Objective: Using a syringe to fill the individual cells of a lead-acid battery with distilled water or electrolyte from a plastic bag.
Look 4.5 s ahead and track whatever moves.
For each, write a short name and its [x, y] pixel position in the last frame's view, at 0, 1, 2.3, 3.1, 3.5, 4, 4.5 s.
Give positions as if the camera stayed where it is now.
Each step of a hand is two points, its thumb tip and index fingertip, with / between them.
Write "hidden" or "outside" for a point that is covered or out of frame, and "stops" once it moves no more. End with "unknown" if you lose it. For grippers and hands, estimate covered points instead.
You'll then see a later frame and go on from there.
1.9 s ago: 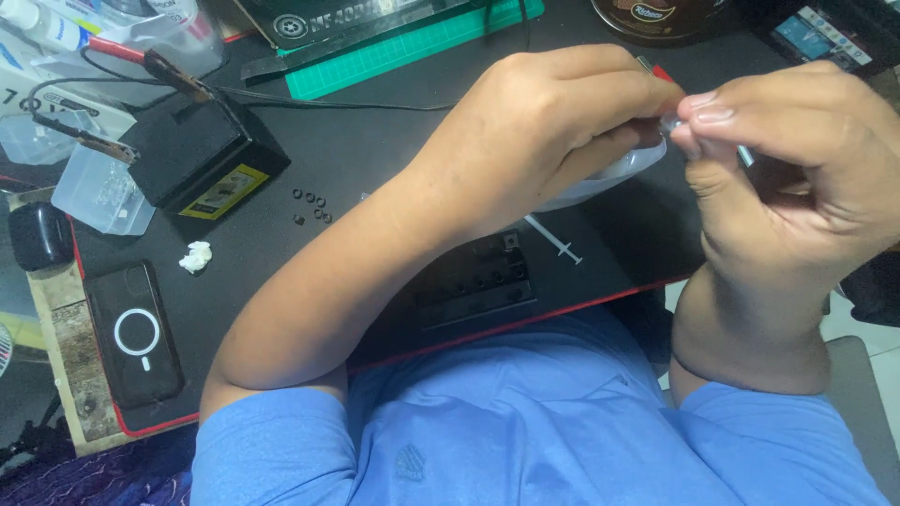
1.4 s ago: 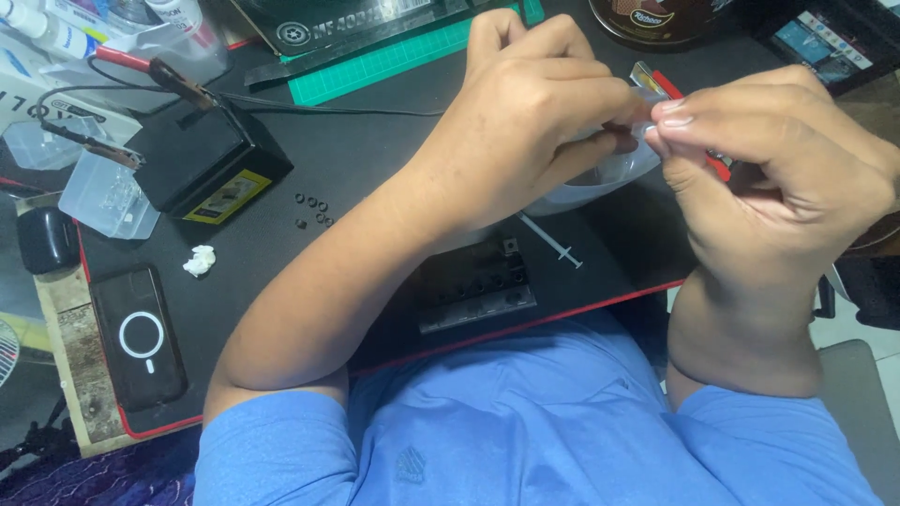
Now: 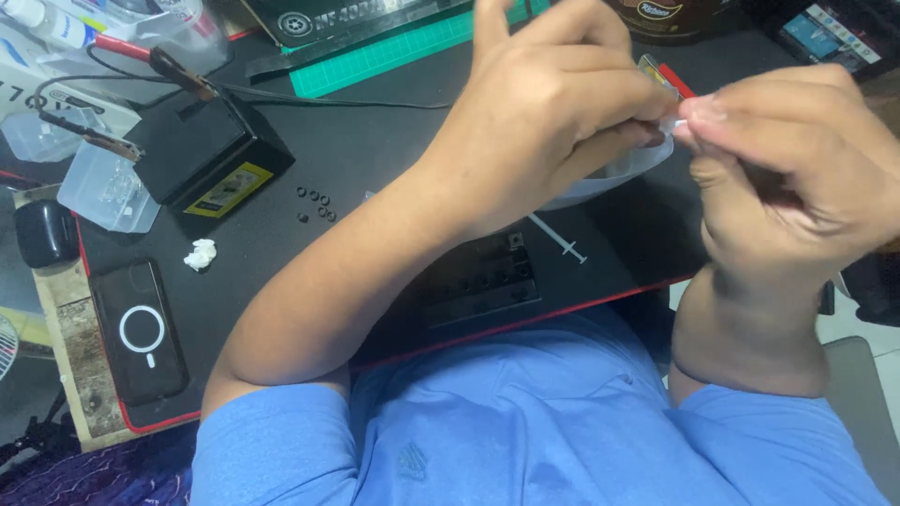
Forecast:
thin clear syringe with white plunger and teal tip: [669, 125] [688, 121] [702, 123] [654, 104] [667, 108] [657, 108] [654, 108]
left hand: [657, 130]/[658, 125] [671, 125]/[689, 108] [668, 123]/[682, 111] [632, 109]/[652, 113] [645, 113]/[657, 116] [638, 117]/[649, 115] [636, 125]/[652, 113]
right hand: [693, 116]/[711, 127] [702, 122]/[728, 117] [806, 114]/[807, 116] [699, 79]/[705, 85] [735, 84]/[742, 88] [701, 83]/[708, 91] [682, 89]/[694, 99]

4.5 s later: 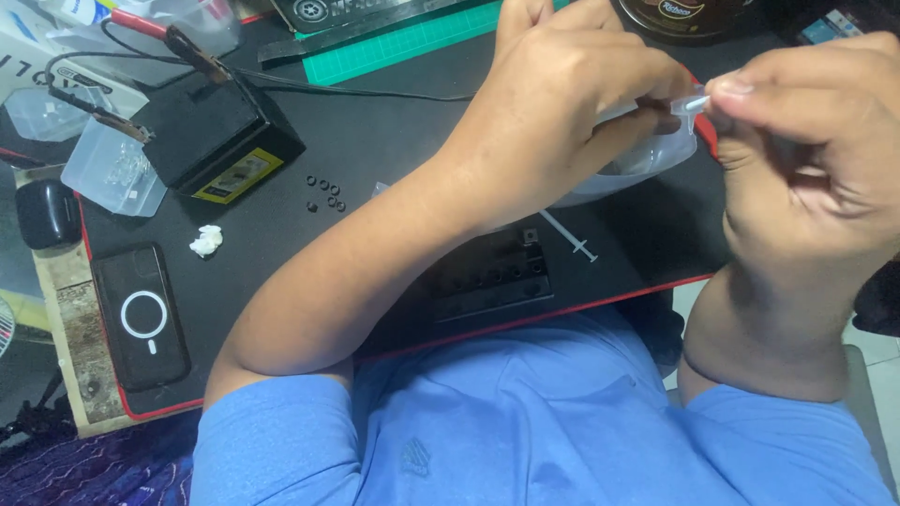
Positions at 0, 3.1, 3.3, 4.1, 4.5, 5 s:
thin clear syringe with white plunger and teal tip: [685, 104] [740, 180] [723, 244] [610, 272] [577, 278] [601, 272]
left hand: [665, 122]/[684, 109] [755, 171]/[739, 117] [560, 224]/[593, 201] [439, 170]/[476, 154] [441, 160]/[490, 160] [467, 176]/[508, 190]

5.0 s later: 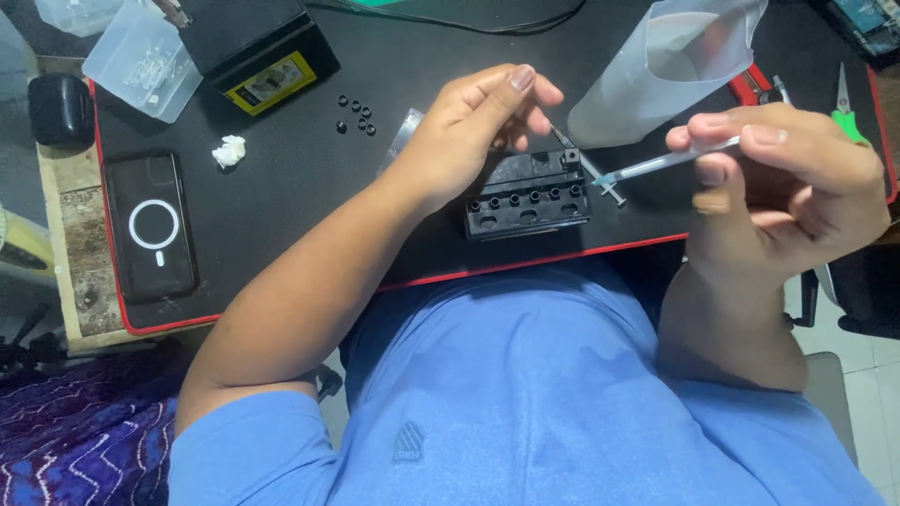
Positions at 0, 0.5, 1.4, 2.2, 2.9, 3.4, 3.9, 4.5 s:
thin clear syringe with white plunger and teal tip: [664, 162] [596, 164] [582, 162] [594, 153] [612, 143] stops
left hand: [527, 75]/[559, 103] [556, 121]/[566, 137] [568, 180]/[583, 165] [563, 176]/[575, 179] stops
right hand: [709, 153]/[753, 146] [617, 144]/[637, 134] [583, 149]/[601, 143] [611, 118]/[648, 119] [673, 99]/[731, 85] [679, 102]/[726, 84] [677, 91]/[742, 82] [662, 85]/[726, 69]

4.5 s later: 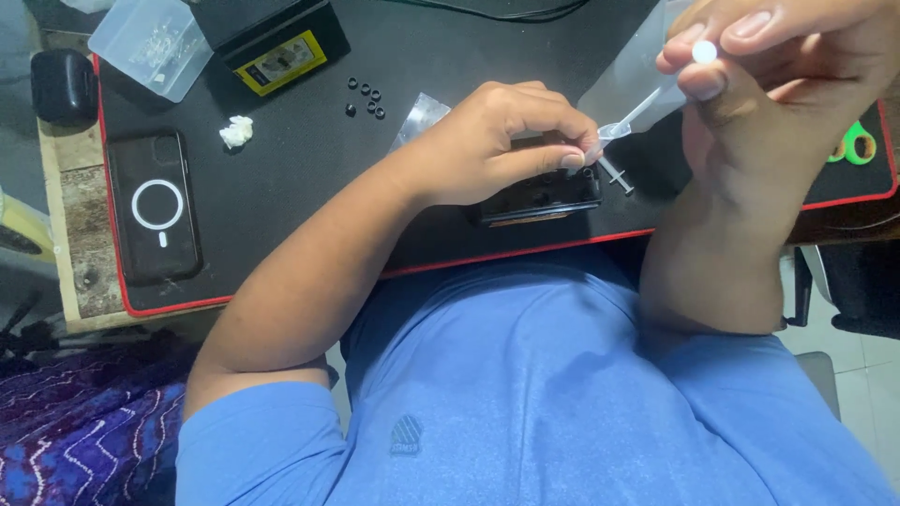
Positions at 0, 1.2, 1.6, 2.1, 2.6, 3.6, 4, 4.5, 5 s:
thin clear syringe with white plunger and teal tip: [626, 122] [624, 123] [623, 123] [632, 129] [724, 88] [757, 10] [816, 78] [664, 143] [623, 151]
left hand: [583, 155]/[591, 161] [584, 156]/[590, 160] [580, 144]/[593, 146] [459, 7]/[515, 36] [468, 16]/[522, 49] [480, 22]/[523, 18] [494, 27]/[536, 38] [549, 68]/[561, 78] [584, 121]/[585, 121]
right hand: [688, 61]/[752, 45] [640, 119]/[728, 15] [599, 141]/[691, 43] [613, 138]/[712, 54] [706, 96]/[734, 71] [852, 11]/outside outside/[861, 59] [669, 133]/[723, 114] [620, 137]/[649, 122]

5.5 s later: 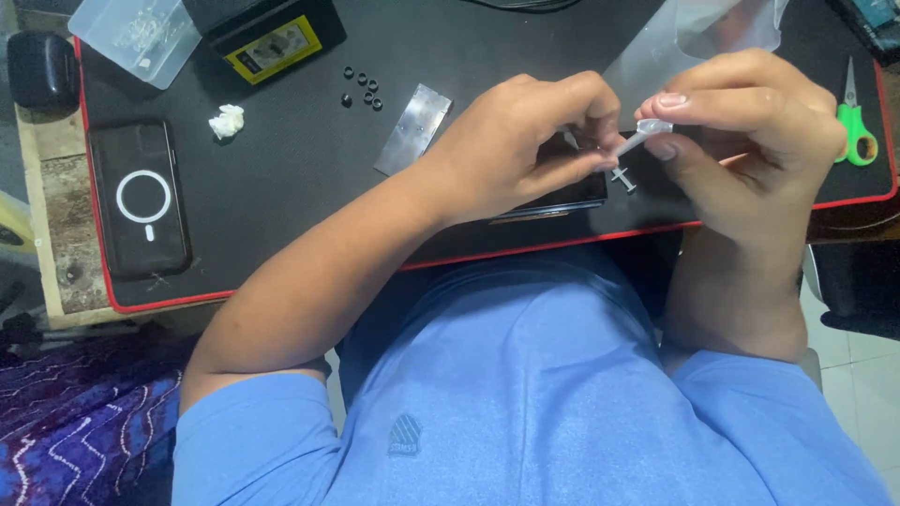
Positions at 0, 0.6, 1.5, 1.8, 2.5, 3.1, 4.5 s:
thin clear syringe with white plunger and teal tip: [633, 141] [628, 141] [642, 127] [651, 123] [666, 111] stops
left hand: [609, 159]/[600, 138] [602, 165]/[627, 116] [611, 168]/[611, 117] stops
right hand: [640, 127]/[657, 109] [641, 109]/[657, 105] [660, 85]/[715, 54] [672, 70]/[748, 46] [712, 51]/[791, 37] [710, 52]/[781, 43] [730, 37]/[777, 32]

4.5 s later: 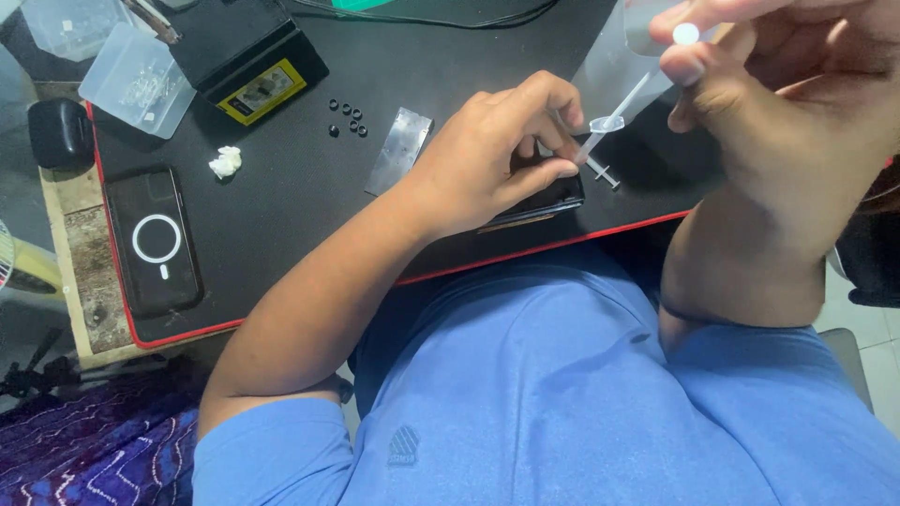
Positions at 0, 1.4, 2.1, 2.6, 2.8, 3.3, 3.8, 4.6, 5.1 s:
left hand: [577, 169]/[568, 127] [575, 169]/[566, 131] [574, 168]/[564, 131] [572, 169]/[564, 134] [575, 170]/[567, 134] [571, 166]/[576, 155] stops
right hand: [668, 37]/[711, 27] [666, 41]/[728, 17] [669, 9]/[718, 33] [674, 18]/[725, 31] [671, 23]/[730, 32] [672, 19]/[730, 28] [672, 23]/[732, 26] [665, 45]/[701, 29] [655, 81]/outside

